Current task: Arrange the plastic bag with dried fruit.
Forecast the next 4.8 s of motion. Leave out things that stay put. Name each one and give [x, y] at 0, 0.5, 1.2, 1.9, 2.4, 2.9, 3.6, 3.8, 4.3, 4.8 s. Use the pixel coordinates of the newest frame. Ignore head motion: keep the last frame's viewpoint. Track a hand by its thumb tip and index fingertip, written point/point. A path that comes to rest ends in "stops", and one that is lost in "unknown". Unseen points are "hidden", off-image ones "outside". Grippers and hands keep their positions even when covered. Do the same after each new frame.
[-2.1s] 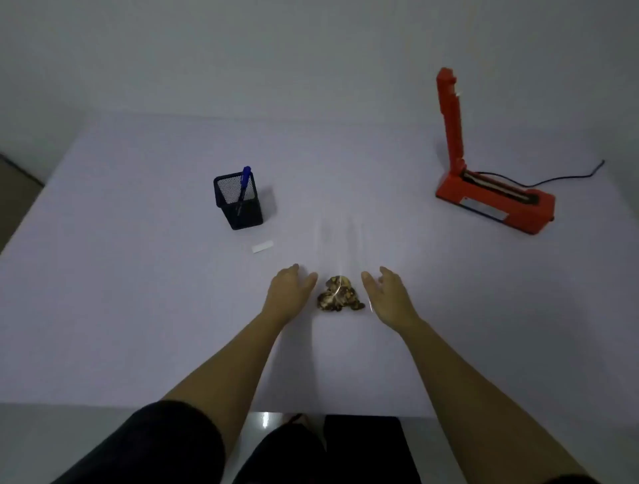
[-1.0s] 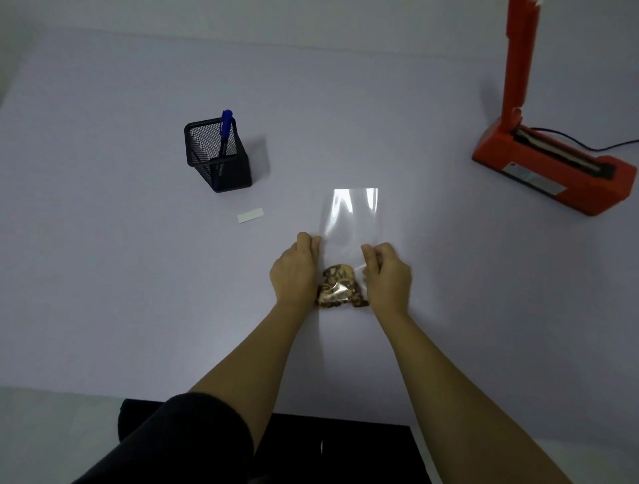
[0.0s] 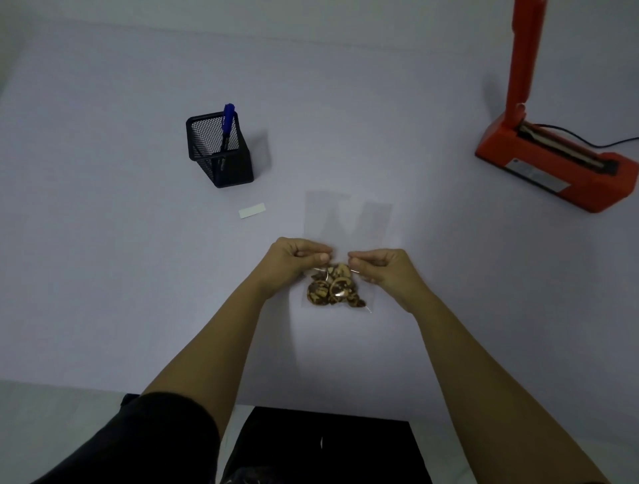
left hand: [327, 260]/[332, 251] [325, 258]/[329, 249] [329, 249]/[328, 244] [332, 250]/[330, 226] [334, 251]/[331, 226] [335, 251]/[333, 219] [331, 251]/[335, 236] [334, 249]/[337, 220] [335, 250]/[332, 199] [345, 234]/[336, 188]
right hand: [351, 264]/[348, 253] [356, 258]/[354, 250] [358, 249]/[355, 238] [359, 248]/[357, 233] [359, 248]/[357, 225] [359, 246]/[355, 219] [361, 248]/[355, 239] [360, 247]/[360, 221] [357, 247]/[371, 202] [373, 223]/[398, 190]

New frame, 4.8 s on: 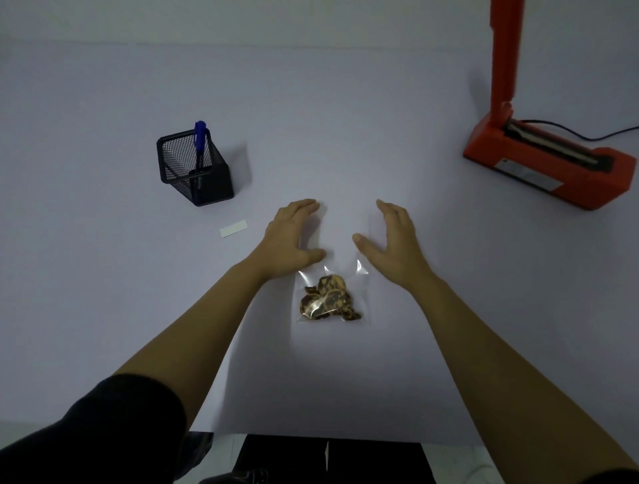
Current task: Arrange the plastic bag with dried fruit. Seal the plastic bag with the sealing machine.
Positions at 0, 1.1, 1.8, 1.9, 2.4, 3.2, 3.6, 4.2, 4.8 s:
clear plastic bag of dried fruit: [335, 272] [335, 272] [335, 272] [335, 272] [333, 278] [471, 254] [488, 252] [494, 253] [487, 254]
red heat sealing machine: [545, 160] [551, 177] [544, 205] stops
left hand: [328, 249]/[318, 200] [504, 167]/[497, 135] [401, 207]/[391, 161] [371, 222]/[356, 180] [314, 253]/[288, 242] [472, 218]/[477, 224] [487, 213]/[493, 224] [491, 214]/[500, 222] [490, 215]/[493, 225]
right hand: [358, 235]/[382, 199] [572, 227]/[623, 198] [480, 245]/[501, 217] [432, 246]/[447, 219] [353, 228]/[369, 214] [554, 235]/[547, 239] [557, 244]/[548, 246] [566, 245]/[559, 245] outside

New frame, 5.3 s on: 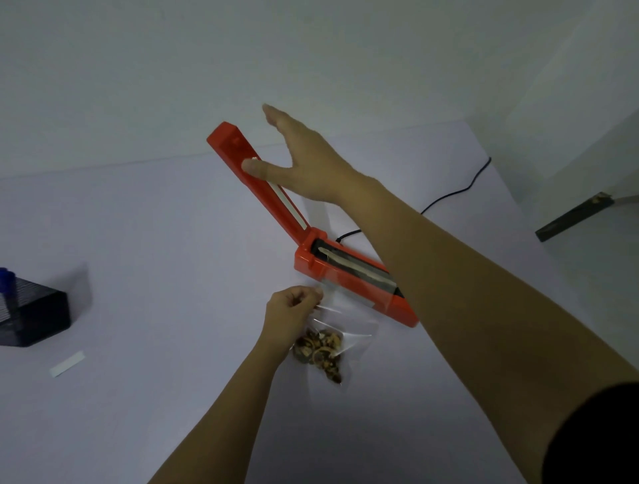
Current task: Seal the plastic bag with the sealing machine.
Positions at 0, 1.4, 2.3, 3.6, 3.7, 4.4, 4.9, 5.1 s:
clear plastic bag of dried fruit: [333, 328] [341, 328] [338, 325] [340, 325] [340, 326] [342, 327] [344, 326] [348, 321]
left hand: [318, 291]/[324, 303] [319, 291]/[323, 301] [319, 291]/[321, 301] [319, 291]/[323, 299] [319, 291]/[323, 300] [321, 289]/[325, 300] [322, 285]/[326, 298] [332, 274]/[330, 291]
right hand: [246, 163]/[270, 108] [401, 290]/[401, 253] [395, 282]/[400, 255] [396, 283]/[399, 255] [396, 283]/[399, 254] [397, 252]/[403, 203] [401, 296]/[427, 236] [394, 325]/[419, 262]

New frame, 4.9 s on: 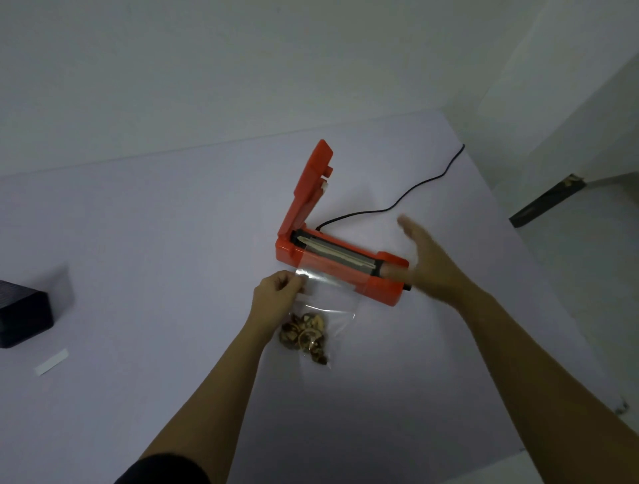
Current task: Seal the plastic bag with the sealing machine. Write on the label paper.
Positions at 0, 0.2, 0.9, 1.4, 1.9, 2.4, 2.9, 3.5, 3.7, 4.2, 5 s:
clear plastic bag of dried fruit: [318, 309] [320, 305] [333, 302] [335, 302] [334, 308] [315, 303] [202, 353] [209, 363] stops
red heat sealing machine: [339, 261] [339, 261] [337, 260] [335, 259] [334, 260] [335, 259] [341, 253] [345, 253] [342, 256] [341, 260] [352, 249]
left hand: [300, 274]/[305, 286] [309, 262]/[308, 279] [309, 256]/[307, 267] [313, 260]/[316, 270] [323, 260]/[315, 264] [284, 268]/[287, 273] [155, 309]/[163, 316] [212, 258]/[206, 241] [272, 228]/[281, 216] [287, 230]/[290, 223] [191, 300]/[191, 284]
right hand: [372, 279]/[399, 222] [370, 308]/[394, 248] [372, 298]/[393, 246] [371, 298]/[392, 247] [369, 300]/[391, 248] [370, 301]/[391, 249] [373, 300]/[395, 246] [372, 298]/[412, 249] [369, 298]/[415, 260] [370, 293]/[396, 267] [264, 328]/[291, 310]

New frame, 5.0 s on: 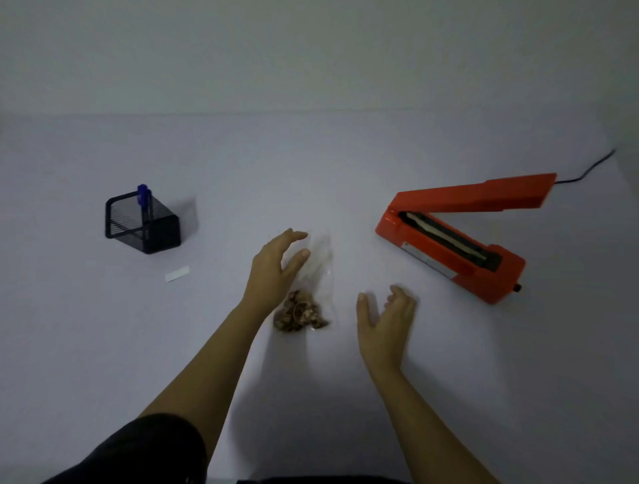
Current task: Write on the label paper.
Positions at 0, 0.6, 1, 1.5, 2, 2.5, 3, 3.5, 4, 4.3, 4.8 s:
clear plastic bag of dried fruit: [303, 292] [287, 313] [273, 320] stops
blue marker pen: [145, 209] [145, 209] [145, 209] [145, 206] [115, 182] [172, 177] [220, 197] [187, 195] [209, 250] [224, 291] [231, 288]
small blue marker cap: hidden hidden hidden hidden [101, 213] [149, 210] [200, 234] [125, 311] [106, 312] stops
small white label paper: [177, 273] [177, 273] [177, 273] [177, 273] [177, 273] [177, 273] [177, 273] [177, 273] [177, 273] [178, 273] [184, 292]
left hand: [303, 250]/[303, 236] [274, 298]/[263, 277] [163, 270]/[161, 259] [100, 221]/[116, 233] [87, 208]/[89, 194] [144, 214]/[147, 205] [191, 237]/[198, 249] [121, 309]/[126, 301] [96, 306]/[78, 298] [158, 291]/[160, 275] [167, 303]/[168, 292]
right hand: [358, 293]/[384, 284] [313, 305]/[323, 301] [265, 256]/[272, 249] [125, 191]/[139, 182] [106, 148]/[116, 149] [155, 128]/[188, 130] [216, 181]/[206, 208] [170, 172]/[171, 204] [178, 243]/[174, 253] [188, 267]/[187, 278] [192, 274]/[190, 290]

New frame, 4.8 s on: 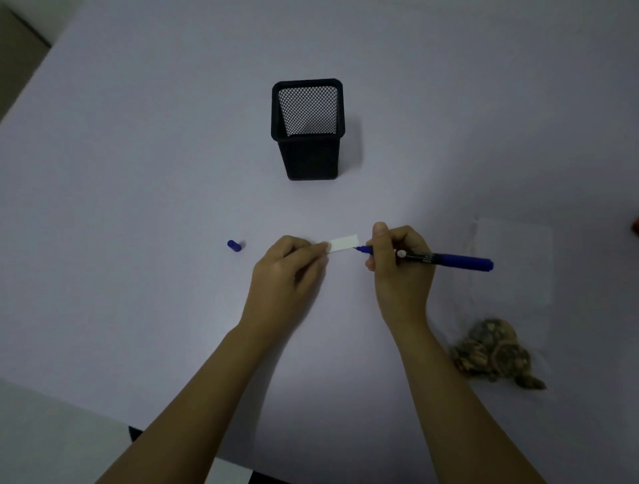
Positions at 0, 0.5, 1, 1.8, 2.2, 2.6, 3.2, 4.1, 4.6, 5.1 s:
blue marker pen: [423, 257] [416, 261] [423, 264] [394, 258] [389, 261] [386, 265] [391, 264] [393, 263] [392, 265] [388, 266]
small white label paper: [341, 244] [343, 243] [346, 254] [342, 257] [340, 256] stops
left hand: [321, 255]/[324, 239] [328, 263]/[328, 241] [331, 250]/[333, 233] [334, 256]/[336, 244] [335, 255]/[336, 246] [334, 255]/[335, 245] [332, 254]/[329, 243] stops
right hand: [378, 224]/[373, 246] [371, 227]/[366, 244] [379, 226]/[370, 248] [351, 234]/[354, 257] [350, 236]/[355, 260] [353, 236]/[355, 258] [351, 233]/[355, 256] [353, 236]/[357, 260] stops

